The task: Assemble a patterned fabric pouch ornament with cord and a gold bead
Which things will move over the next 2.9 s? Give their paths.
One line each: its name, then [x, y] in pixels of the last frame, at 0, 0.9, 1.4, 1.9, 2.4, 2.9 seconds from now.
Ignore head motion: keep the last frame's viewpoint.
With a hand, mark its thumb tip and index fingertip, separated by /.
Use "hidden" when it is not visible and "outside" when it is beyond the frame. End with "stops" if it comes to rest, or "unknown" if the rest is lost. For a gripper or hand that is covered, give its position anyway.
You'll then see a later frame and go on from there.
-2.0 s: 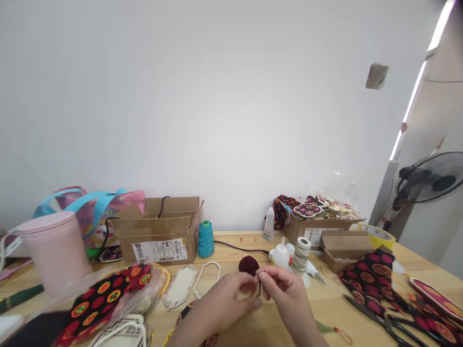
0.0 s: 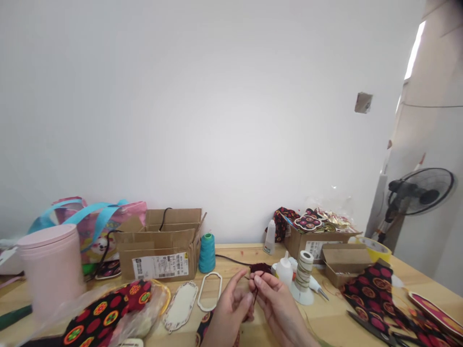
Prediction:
dark red cord piece: [254, 291] [251, 287] [253, 294] [236, 312] [242, 311] [249, 301]
large black scissors: [383, 334] [383, 334] [383, 334] [342, 331] [300, 326] [269, 290]
left hand: [253, 290]/[246, 270] [253, 294]/[252, 307] [254, 295]/[255, 306] [245, 291]/[247, 292] [251, 290]/[253, 293] [252, 295]/[257, 307]
right hand: [256, 280]/[257, 277] [254, 289]/[258, 281] [324, 306]/[320, 299] unknown

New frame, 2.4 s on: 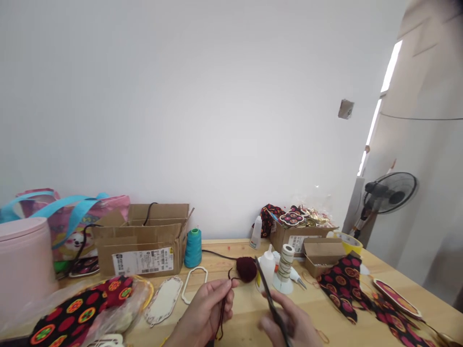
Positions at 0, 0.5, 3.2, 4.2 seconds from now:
dark red cord piece: [224, 301] [232, 292] [228, 291] [236, 283]
large black scissors: [273, 307] [249, 279] hidden [352, 308]
left hand: [233, 281]/[236, 284] [235, 286]/[239, 297] [228, 283]/[230, 294] [239, 281]/[237, 301]
right hand: [260, 320]/[260, 295] [235, 277]/[244, 259] unknown

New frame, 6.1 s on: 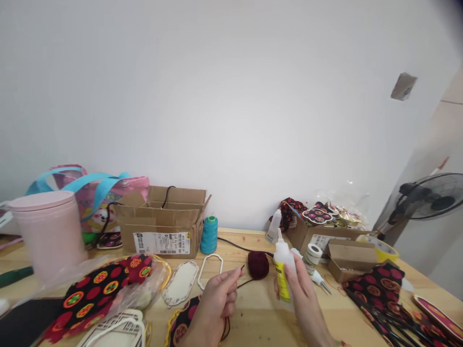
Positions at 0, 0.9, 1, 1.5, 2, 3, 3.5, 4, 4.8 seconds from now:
dark red cord piece: [239, 272] [251, 278] [251, 275] [239, 282] [251, 276] [265, 294] stops
white glue bottle with yellow label: [284, 270] [260, 283] [261, 276] [267, 272] [293, 261] [302, 264] [302, 265] [300, 266] [308, 266]
left hand: [244, 268]/[244, 275] [254, 275]/[254, 280] [253, 273]/[253, 277] [247, 264]/[249, 264] [254, 273]/[251, 281] [264, 289]/[266, 300] [264, 291]/[267, 302] stops
right hand: [283, 267]/[281, 253] [267, 287]/[264, 267] [265, 293]/[265, 265] [267, 284]/[276, 262] [298, 257]/[295, 256] [290, 268]/[290, 261] [290, 268]/[290, 261] [286, 272]/[287, 265] [289, 272]/[291, 264]

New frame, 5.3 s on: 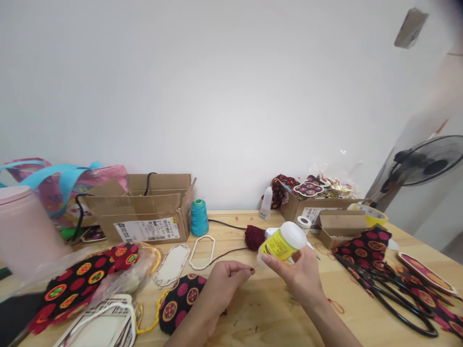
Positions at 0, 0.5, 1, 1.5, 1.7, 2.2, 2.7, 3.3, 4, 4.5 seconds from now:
dark red cord piece: [252, 270] [250, 267] [241, 259] [242, 259] [237, 258] [245, 258] [253, 262] [247, 261] [247, 259] [244, 257]
white glue bottle with yellow label: [282, 244] [288, 241] [276, 240] [277, 235] stops
left hand: [254, 267]/[256, 275] [251, 262]/[251, 270] [245, 256]/[246, 263] [244, 255]/[245, 264] [241, 254]/[243, 261] [247, 256]/[250, 270] [252, 260]/[258, 272] [250, 259]/[254, 273] [246, 257]/[250, 268] [245, 254]/[248, 266]
right hand: [264, 254]/[269, 239] [295, 229]/[276, 237] [278, 234]/[275, 242] [262, 248]/[257, 254] [238, 256]/[234, 250] [245, 251]/[248, 264] [262, 241]/[258, 256] [247, 256]/[250, 266] [253, 251]/[252, 255] [246, 255]/[244, 251]

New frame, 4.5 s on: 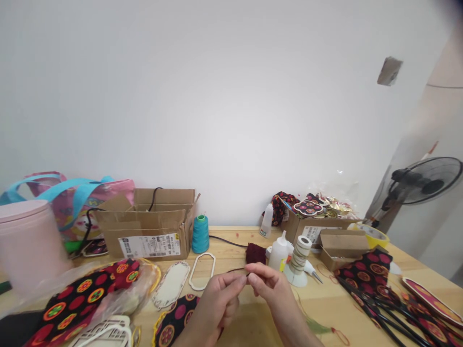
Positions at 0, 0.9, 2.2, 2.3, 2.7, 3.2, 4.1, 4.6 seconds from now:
black patterned fabric pouch: [176, 321] [176, 321] [176, 321] [176, 321] [176, 321] [176, 321] [176, 321] [214, 296]
dark red cord piece: [247, 278] [239, 290] [246, 280] [247, 277] [247, 277] [247, 278] [241, 292] [230, 328]
left hand: [247, 275]/[250, 287] [240, 267]/[239, 259] [247, 273]/[251, 264] [250, 276]/[257, 280] [250, 277]/[251, 293] [250, 280]/[248, 300] [234, 260]/[237, 272] [240, 317]/[239, 321]
right hand: [248, 275]/[246, 271] [247, 275]/[246, 282] [246, 275]/[244, 279] [246, 274]/[246, 278] [250, 269]/[247, 282] [248, 274]/[243, 280] [254, 270]/[252, 276] unknown

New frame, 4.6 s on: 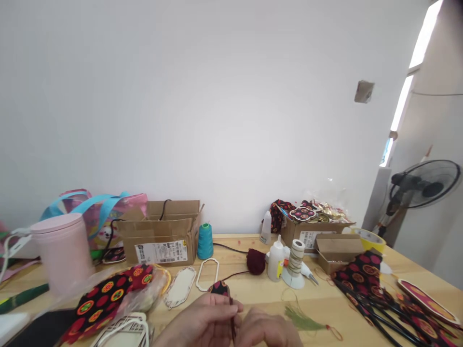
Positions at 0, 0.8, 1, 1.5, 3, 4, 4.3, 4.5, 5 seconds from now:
black patterned fabric pouch: [219, 294] [221, 330] [221, 333] [221, 337] [221, 321] [218, 306] [219, 305] stops
left hand: [240, 305]/[239, 309] [226, 308]/[232, 310] [223, 310]/[227, 311] [224, 318]/[237, 319] [226, 303]/[224, 326] [230, 302]/[226, 318] [227, 307]/[224, 312] [224, 309]/[228, 314] [225, 308]/[223, 313]

